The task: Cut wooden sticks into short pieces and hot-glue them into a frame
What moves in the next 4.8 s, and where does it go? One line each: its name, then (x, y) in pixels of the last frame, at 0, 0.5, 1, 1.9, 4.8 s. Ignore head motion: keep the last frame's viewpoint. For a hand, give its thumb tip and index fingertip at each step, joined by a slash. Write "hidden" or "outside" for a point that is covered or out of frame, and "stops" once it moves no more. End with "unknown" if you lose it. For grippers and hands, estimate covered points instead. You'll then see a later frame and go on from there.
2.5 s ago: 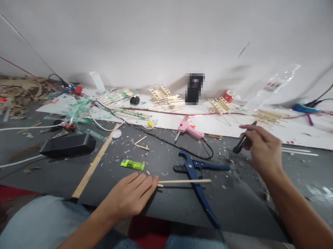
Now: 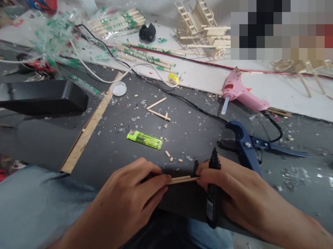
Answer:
black marker pen: (213, 188) (209, 187) (205, 185) (201, 189) hidden
long wooden stick: (190, 180) (186, 178) (185, 179) (184, 178) (195, 172)
short wooden stick: (178, 178) (178, 176) (178, 176) (180, 176) (184, 170)
left hand: (164, 185)/(174, 182) (161, 184)/(175, 181) (160, 184)/(174, 181) (167, 187)/(174, 186) (176, 179)/(186, 180)

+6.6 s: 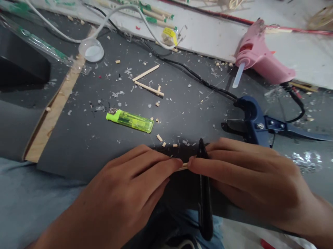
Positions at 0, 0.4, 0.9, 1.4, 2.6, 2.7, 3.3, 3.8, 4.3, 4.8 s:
black marker pen: (204, 190) (209, 191) (189, 105) (182, 104) stops
blue pipe cutter: (260, 129) (260, 129) (260, 129) (233, 133) (232, 117) (230, 117) (233, 117) (193, 119) (197, 112) (228, 109)
long wooden stick: (185, 168) (185, 169) (184, 185) hidden hidden hidden hidden hidden hidden hidden
short wooden stick: (185, 164) (184, 164) (183, 179) stops
left hand: (169, 180)/(186, 171) (159, 176)/(179, 166) (147, 181)/(148, 182) unknown
right hand: (213, 164)/(187, 167) (212, 163)/(192, 163) (220, 112)/(214, 86) (265, 159)/(277, 122) unknown

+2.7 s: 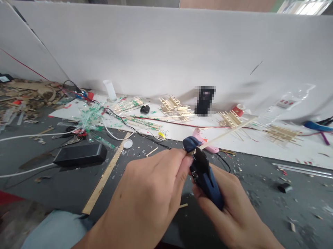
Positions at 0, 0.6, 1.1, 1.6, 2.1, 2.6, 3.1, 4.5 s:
blue pipe cutter: (204, 173) (204, 173) (186, 175) (187, 170) (204, 167) (214, 161) (220, 171) (228, 190)
long wooden stick: (217, 137) (213, 140) (191, 140) (192, 140) (166, 137) (150, 167) (156, 162) (184, 212)
green lighter: (148, 178) (148, 178) (148, 178) (148, 178) (148, 178) (139, 156) (130, 147) (130, 147)
left hand: (186, 161)/(179, 182) (186, 159)/(180, 180) (187, 149)/(187, 158) (185, 148)/(185, 158) (161, 150)/(162, 157) (142, 165)/(140, 172) (152, 162)/(152, 166) (174, 218)/(174, 208)
right hand: (200, 190)/(198, 193) (198, 188)/(198, 195) (189, 181)/(189, 182) (188, 177)/(191, 182) (199, 170)/(207, 178) (204, 165)/(218, 177) (213, 177)/(218, 175) (191, 211)/(185, 208)

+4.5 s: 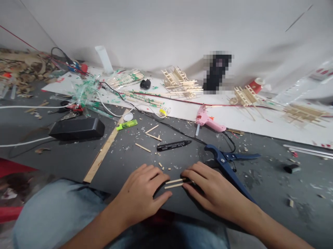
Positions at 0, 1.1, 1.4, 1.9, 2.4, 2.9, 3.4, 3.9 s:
black marker pen: (174, 145) (174, 145) (174, 145) (174, 145) (172, 144) (223, 189) (214, 170) (213, 169)
long wooden stick: (180, 185) (179, 182) (180, 181) (182, 181) (188, 180) (186, 180) stops
short wooden stick: (174, 181) (175, 181) (178, 180) (181, 179) stops
left hand: (169, 189)/(170, 182) (162, 186)/(171, 180) (169, 181)/(173, 182) (178, 181)/(176, 187) (178, 180)/(179, 186) (178, 180)/(177, 190) stops
right hand: (186, 184)/(181, 182) (187, 180)/(183, 183) (188, 180)/(184, 185) (187, 180)/(186, 186) (181, 143)/(181, 146) (205, 179)/(202, 175) (196, 172)/(194, 172) (194, 172)/(193, 172)

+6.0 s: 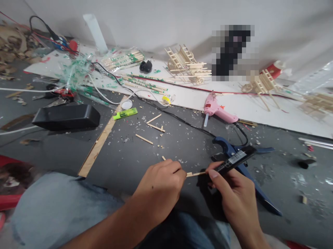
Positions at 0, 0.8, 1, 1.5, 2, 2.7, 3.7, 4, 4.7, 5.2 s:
black marker pen: (233, 162) (180, 132) stops
blue pipe cutter: (237, 158) (237, 158) (239, 166) (270, 169) (277, 172) (282, 178) (247, 188) (247, 191) (250, 194) (239, 182)
long wooden stick: (191, 175) (184, 170) (185, 171) (188, 167) (195, 168) (199, 146) hidden hidden hidden hidden
short wooden stick: (189, 174) hidden hidden hidden hidden (175, 168) stops
left hand: (183, 176)/(180, 186) (166, 173)/(173, 173) (169, 170)/(174, 170) (168, 170)/(170, 176) (177, 168)/(178, 172) (180, 156)/(190, 156) unknown
right hand: (207, 168)/(205, 173) (225, 149)/(225, 130) (237, 176)/(247, 143) (265, 176)/(263, 159) (248, 176)/(241, 171) (249, 180)/(235, 167) (214, 202)/(207, 177) (218, 206)/(212, 204) (221, 206)/(228, 228) (214, 193)/(224, 218)

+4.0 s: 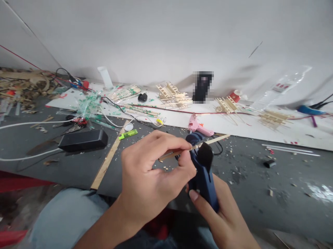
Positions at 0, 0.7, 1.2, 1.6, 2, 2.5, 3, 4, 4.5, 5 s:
blue pipe cutter: (204, 174) (204, 174) (202, 171) (203, 172) (203, 171) (194, 176) (192, 172) (205, 161) (196, 157) (196, 157)
long wooden stick: (195, 147) (196, 147) (192, 146) (194, 146) (192, 147) (185, 149) (184, 147) (153, 133) (150, 130) (153, 135)
left hand: (181, 153)/(193, 150) (183, 152)/(194, 150) (182, 151)/(192, 149) (182, 151)/(194, 151) (183, 151)/(194, 151) (188, 151)/(192, 159) (184, 147)/(186, 157) (155, 129)/(161, 133) (154, 128)/(157, 130) (157, 132)/(157, 135)
right hand: (193, 188)/(192, 189) (194, 186)/(199, 199) (192, 182)/(199, 197) (194, 184)/(201, 197) (193, 182)/(200, 195) (204, 184)/(199, 181) (201, 180)/(198, 180) (199, 163)/(203, 151) unknown

